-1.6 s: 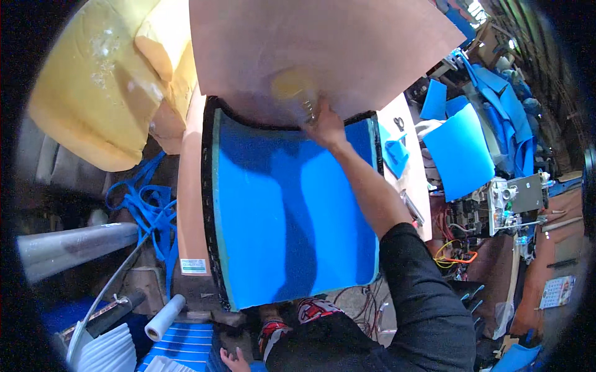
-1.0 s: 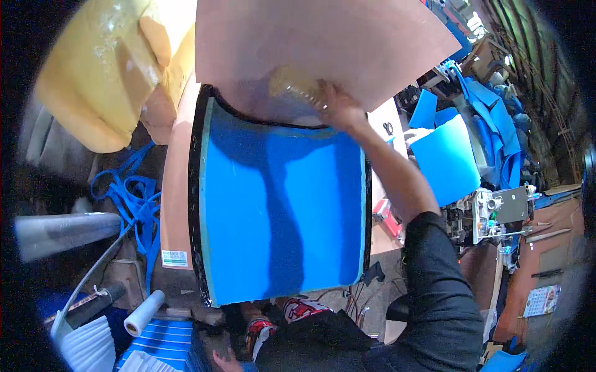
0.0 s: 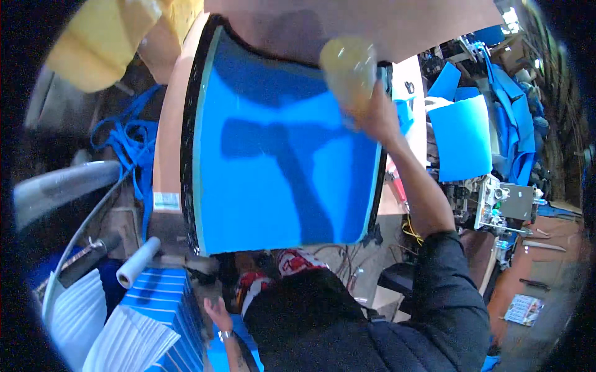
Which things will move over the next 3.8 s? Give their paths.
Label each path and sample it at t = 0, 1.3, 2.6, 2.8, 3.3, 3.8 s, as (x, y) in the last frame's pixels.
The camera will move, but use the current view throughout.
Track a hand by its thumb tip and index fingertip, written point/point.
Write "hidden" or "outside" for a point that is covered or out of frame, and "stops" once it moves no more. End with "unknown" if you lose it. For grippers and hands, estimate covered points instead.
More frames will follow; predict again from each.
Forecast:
plastic bottle of yellow glue: (350, 76) (296, 74) (318, 258) (225, 269) (341, 254) (311, 246)
left hand: (221, 300)/(206, 298) (190, 305)/(175, 302) (181, 286)/(166, 277) (178, 281)/(162, 269) (165, 263)/(154, 253) (175, 268)/(163, 260)
right hand: (346, 111)/(367, 89) (271, 81)/(296, 73) (311, 252)/(313, 238) (245, 261)/(253, 241) (331, 252)/(342, 241) (331, 253)/(336, 220)

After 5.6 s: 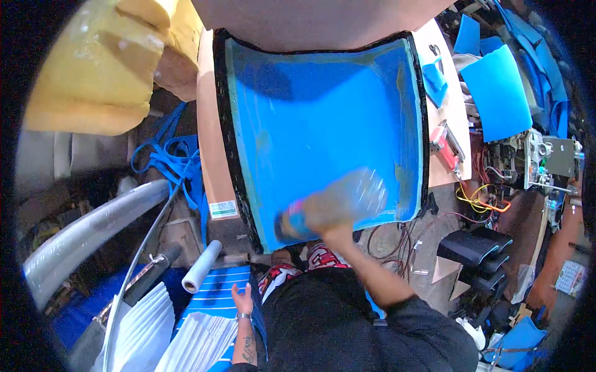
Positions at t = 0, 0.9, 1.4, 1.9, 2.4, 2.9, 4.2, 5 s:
plastic bottle of yellow glue: (331, 206) (341, 71) (355, 205) (372, 210) (383, 63) (374, 70) (407, 83) (508, 189)
left hand: (248, 284)/(235, 283) (234, 282)/(221, 279) (243, 281)/(229, 279) (247, 281)/(233, 279) (248, 277)/(234, 275) (244, 271)/(230, 269) (240, 277)/(227, 274) (246, 250)/(236, 249)
right hand: (313, 209)/(315, 188) (312, 101)/(327, 78) (335, 206)/(334, 181) (352, 198)/(351, 175) (367, 92)/(380, 78) (373, 105)/(383, 75) (375, 91)/(401, 87) (498, 181)/(491, 166)

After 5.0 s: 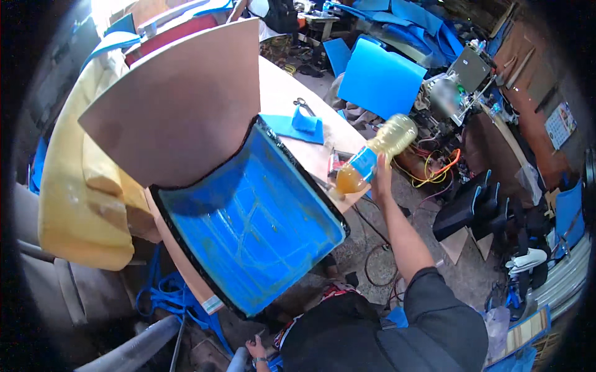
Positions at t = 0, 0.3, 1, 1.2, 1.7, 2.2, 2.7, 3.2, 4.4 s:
plastic bottle of yellow glue: (374, 155) (356, 126) (336, 137) (337, 136) (341, 133) stops
black chair shell with blue foam and plywood base: (228, 191) (228, 191) (228, 191) (228, 191) (228, 191) (232, 194) (254, 232) (207, 167) (215, 83)
left hand: (256, 335)/(249, 339) (282, 335)/(278, 340) (319, 344)/(311, 353) (314, 344)/(307, 352) (291, 356)/(289, 357) (228, 341)/(236, 312) outside/(205, 360) (167, 233)/(143, 223) unknown
right hand: (376, 155)/(370, 151) (358, 117)/(352, 126) (338, 128)/(342, 131) (343, 129)/(348, 132) (365, 148)/(357, 152) (351, 204)/(328, 220) (436, 207)/(393, 203) (327, 132)/(311, 129) (328, 118)/(319, 129)

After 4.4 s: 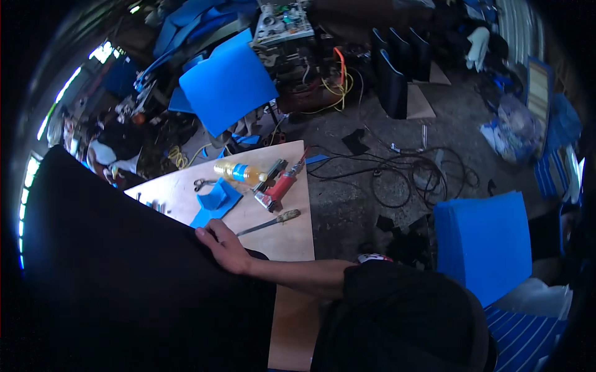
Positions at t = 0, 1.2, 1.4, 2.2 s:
black chair shell with blue foam and plywood base: (140, 274) (464, 55) (477, 50) (446, 91)
right hand: (198, 231)/(207, 234) (508, 96)/(508, 104) (519, 94)/(518, 98) (463, 104)/(462, 105)

